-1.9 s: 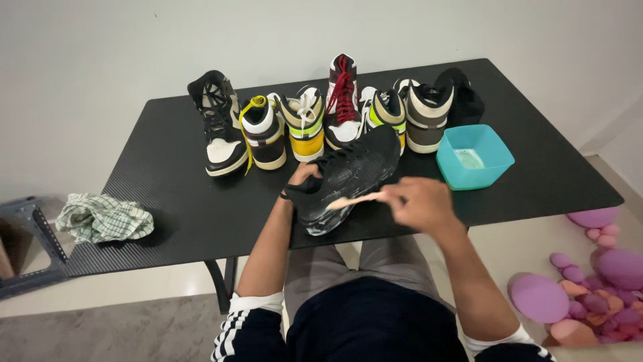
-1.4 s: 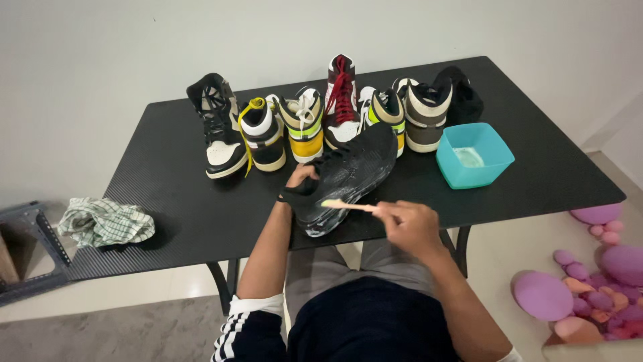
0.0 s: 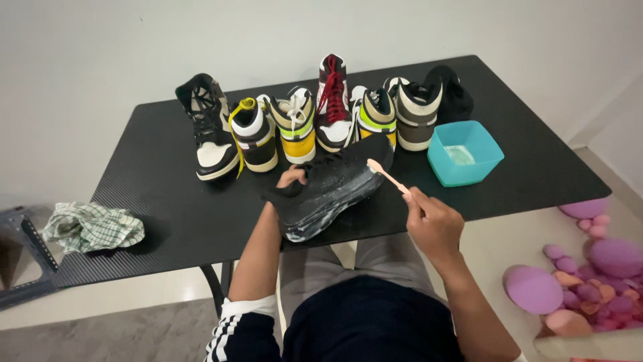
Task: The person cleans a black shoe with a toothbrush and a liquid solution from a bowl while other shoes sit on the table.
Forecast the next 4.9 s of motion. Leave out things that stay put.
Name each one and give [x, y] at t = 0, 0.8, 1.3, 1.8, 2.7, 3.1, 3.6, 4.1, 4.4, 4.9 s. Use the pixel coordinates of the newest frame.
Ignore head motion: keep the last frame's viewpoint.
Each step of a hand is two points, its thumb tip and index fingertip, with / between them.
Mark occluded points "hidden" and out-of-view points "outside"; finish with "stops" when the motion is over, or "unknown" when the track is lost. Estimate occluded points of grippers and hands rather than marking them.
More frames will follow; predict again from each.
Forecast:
black sneaker: [330, 187] [330, 188] [334, 189] [335, 191] [318, 205] [319, 200] stops
peach toothbrush: [394, 181] [396, 173] [383, 183] [377, 190] [373, 199] [367, 204] [343, 210] [325, 204] [322, 212] [329, 200]
left hand: [318, 184]/[314, 187] [317, 183]/[316, 185] [319, 191]/[310, 196] [327, 179]/[318, 187] [311, 207]/[315, 198] [305, 204]/[307, 199] [304, 205]/[306, 199] [302, 199]/[307, 196] [304, 195]/[309, 194] [308, 197]/[307, 197]
right hand: [409, 202]/[411, 197] [413, 198]/[412, 192] [399, 208]/[400, 199] [395, 214]/[394, 208] [392, 212]/[395, 214] [387, 221]/[387, 220] [357, 230]/[364, 229] [337, 232]/[340, 240] [340, 241]/[340, 252] [344, 228]/[343, 238]

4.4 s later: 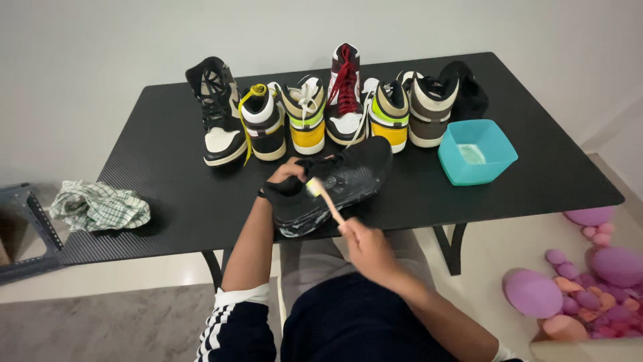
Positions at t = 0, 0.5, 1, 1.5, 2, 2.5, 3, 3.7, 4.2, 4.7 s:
peach toothbrush: [331, 205] [338, 193] [375, 182] [348, 207] [353, 208] [347, 209] [329, 218] [356, 202] [340, 212] [402, 196]
right hand: [347, 235]/[346, 246] [352, 222]/[351, 232] [392, 205]/[393, 204] [366, 235]/[365, 232] [372, 234]/[366, 226] [365, 234]/[363, 225] [347, 241]/[343, 229] [379, 214]/[381, 218] [368, 220]/[366, 223] [415, 211]/[413, 203]

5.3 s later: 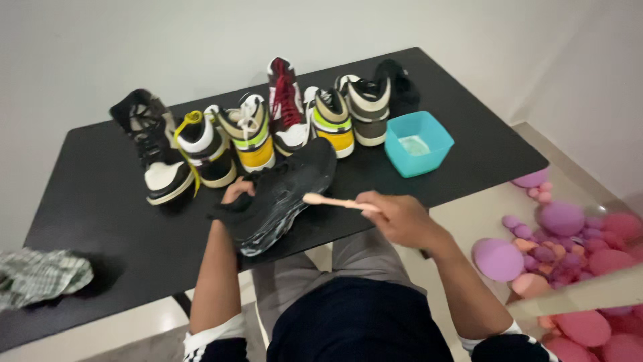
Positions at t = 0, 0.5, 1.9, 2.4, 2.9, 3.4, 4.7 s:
black sneaker: [278, 198] [281, 196] [274, 205] [291, 198] [294, 197] [288, 192] [294, 185]
peach toothbrush: [342, 203] [283, 235] [437, 139] [432, 138] [431, 135] [441, 135] [308, 212]
left hand: [268, 198]/[266, 193] [274, 199]/[271, 193] [263, 205]/[259, 198] [281, 203]/[276, 195] [281, 210]/[280, 187] [284, 213]/[281, 193] [285, 190]/[282, 178]
right hand: [368, 218]/[358, 208] [307, 241]/[306, 240] [455, 149]/[456, 155] [451, 144]/[451, 153] [449, 138]/[452, 148] [460, 155]/[458, 146] [328, 235]/[320, 222]

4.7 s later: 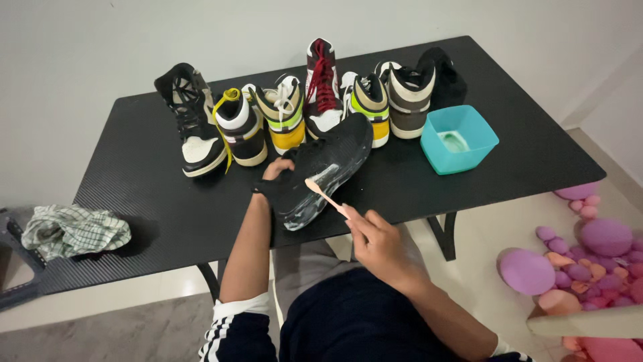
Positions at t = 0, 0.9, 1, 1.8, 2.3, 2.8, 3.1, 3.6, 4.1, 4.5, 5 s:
peach toothbrush: [333, 203] [325, 201] [307, 220] [314, 213] [324, 203] [346, 182] [318, 217] [337, 195] [332, 198] [329, 189] [315, 220]
left hand: [310, 178]/[308, 165] [304, 166]/[306, 155] [306, 170]/[306, 159] [308, 173]/[306, 157] [303, 167]/[301, 159] [306, 176]/[306, 165] [308, 175]/[307, 162] [313, 176]/[311, 161] [304, 170]/[304, 159] [309, 176]/[309, 162] [305, 169]/[304, 159]
right hand: [351, 229]/[343, 215] [344, 228]/[335, 213] [330, 244]/[317, 232] [340, 234]/[329, 226] [350, 230]/[338, 218] [368, 210]/[359, 197] [343, 240]/[332, 227] [361, 223]/[350, 209] [356, 223]/[345, 211] [353, 212]/[342, 201] [341, 236]/[331, 230]

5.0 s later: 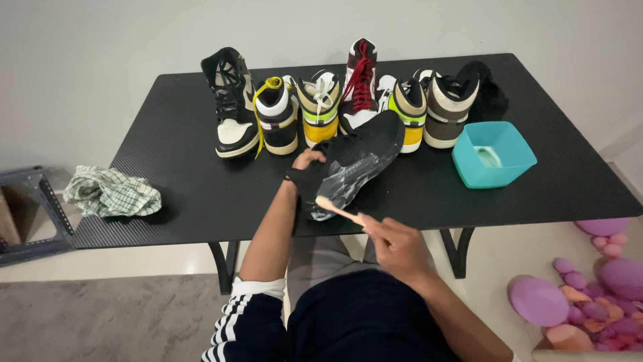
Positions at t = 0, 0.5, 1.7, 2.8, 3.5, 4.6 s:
peach toothbrush: [347, 214] [339, 215] [359, 197] [381, 189] [361, 206] [365, 194]
left hand: [336, 164]/[336, 155] [319, 152]/[323, 147] [338, 168]/[334, 158] [333, 165]/[335, 163] [340, 174]/[337, 169] [341, 172]/[337, 172]
right hand: [371, 234]/[361, 226] [365, 239]/[351, 227] [378, 226]/[369, 213] [400, 220]/[392, 206] [379, 234]/[370, 213] [384, 227]/[375, 209]

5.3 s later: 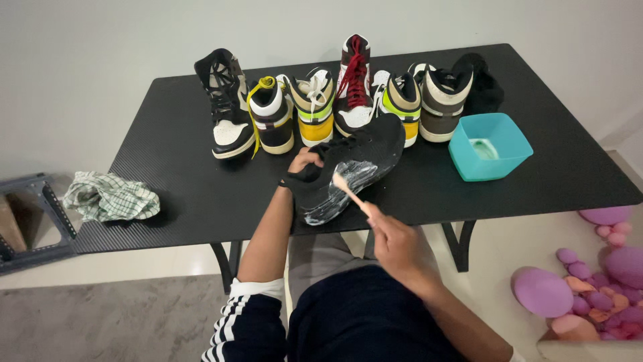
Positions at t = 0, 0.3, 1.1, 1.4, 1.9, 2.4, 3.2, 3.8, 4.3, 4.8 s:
black sneaker: [345, 169] [344, 166] [346, 167] [347, 169] [347, 169] [346, 167] [342, 161] [347, 158] stops
peach toothbrush: [357, 200] [375, 188] [356, 188] [370, 180] [376, 167] [353, 191] [350, 189] [351, 211] [374, 189] [371, 197]
left hand: [337, 169]/[335, 167] [338, 171]/[335, 167] [340, 171]/[335, 166] [340, 172]/[335, 168] [338, 174]/[333, 170] [337, 171]/[334, 168] [338, 164]/[334, 159] [329, 154]/[331, 155] [333, 160]/[335, 160] [342, 170]/[342, 158]
right hand: [375, 226]/[366, 212] [393, 220]/[387, 208] [375, 215]/[367, 206] [382, 208]/[379, 196] [391, 192]/[392, 180] [373, 218]/[362, 208] [365, 219]/[363, 207] [373, 239]/[364, 225] [392, 218]/[385, 212] [389, 219]/[386, 214]

